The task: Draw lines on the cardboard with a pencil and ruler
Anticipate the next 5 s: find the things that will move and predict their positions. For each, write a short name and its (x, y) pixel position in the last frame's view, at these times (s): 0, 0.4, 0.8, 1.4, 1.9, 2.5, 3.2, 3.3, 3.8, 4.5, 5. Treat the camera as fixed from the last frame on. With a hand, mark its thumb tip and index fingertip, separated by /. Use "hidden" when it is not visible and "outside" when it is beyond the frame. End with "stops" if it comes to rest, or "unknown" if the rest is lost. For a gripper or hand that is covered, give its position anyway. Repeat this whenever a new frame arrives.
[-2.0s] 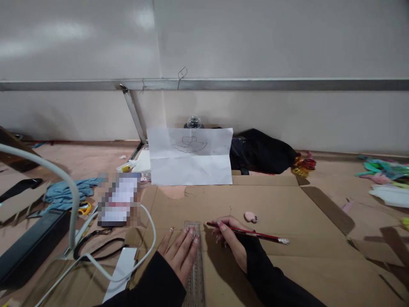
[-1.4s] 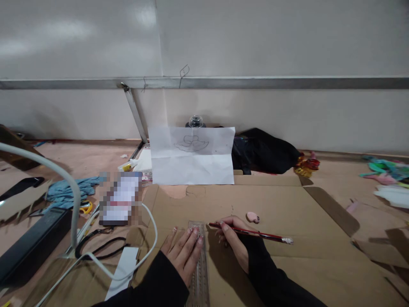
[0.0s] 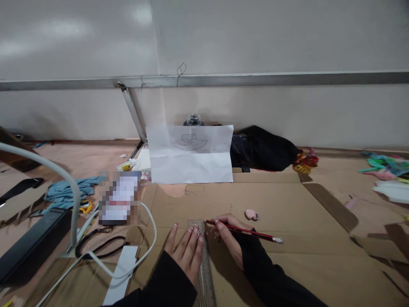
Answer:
red pencil: (243, 231) (243, 231) (243, 231) (243, 240) (243, 266) (247, 219) (247, 230) (247, 231) (247, 229) (247, 219) (242, 230)
clear plastic ruler: (202, 264) (202, 264) (201, 265) (201, 266) (201, 266) (185, 260) (187, 258) (187, 258) (188, 259) (193, 261) (193, 261)
left hand: (196, 252)/(205, 238) (197, 251)/(204, 237) (201, 255)/(204, 238) (201, 255)/(203, 237) (199, 254)/(204, 239) (183, 246)/(192, 234) (185, 245)/(196, 235) (186, 245)/(196, 235) (185, 246)/(196, 234) (186, 246)/(198, 235) (190, 248)/(199, 234)
right hand: (217, 220)/(214, 227) (217, 221)/(213, 227) (216, 221)/(212, 227) (216, 226)/(213, 236) (211, 243)/(215, 261) (226, 213)/(224, 227) (221, 220)/(215, 228) (222, 219)/(214, 227) (223, 219)/(215, 228) (228, 209)/(225, 221) (218, 222)/(214, 228)

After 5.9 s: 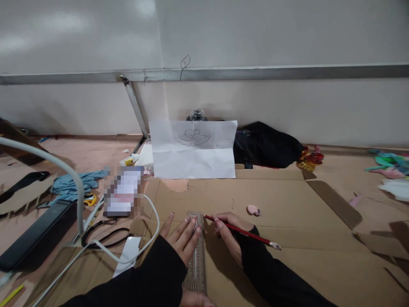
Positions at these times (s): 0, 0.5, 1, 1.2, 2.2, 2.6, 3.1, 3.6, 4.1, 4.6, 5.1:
red pencil: (241, 231) (241, 269) (272, 242) (258, 230) (254, 235) (255, 240) (255, 252) (260, 252) stops
clear plastic ruler: (196, 252) (195, 252) (192, 265) (191, 296) (202, 298) (204, 298) (203, 293) outside stops
left hand: (192, 240)/(201, 229) (193, 241)/(201, 229) (189, 250)/(199, 237) (191, 304)/(201, 286) (199, 292)/(209, 277) (200, 292)/(207, 270) (199, 285)/(204, 265) outside/(207, 288) outside/(208, 289) outside/(207, 287) outside/(207, 288)
right hand: (218, 221)/(212, 222) (214, 242)/(213, 254) (231, 227)/(225, 241) (239, 221)/(235, 236) (228, 231)/(226, 238) (219, 239)/(225, 245) (219, 242)/(218, 248) (221, 242)/(222, 252) (220, 244)/(218, 253) (218, 245)/(219, 257) (220, 242)/(221, 255)

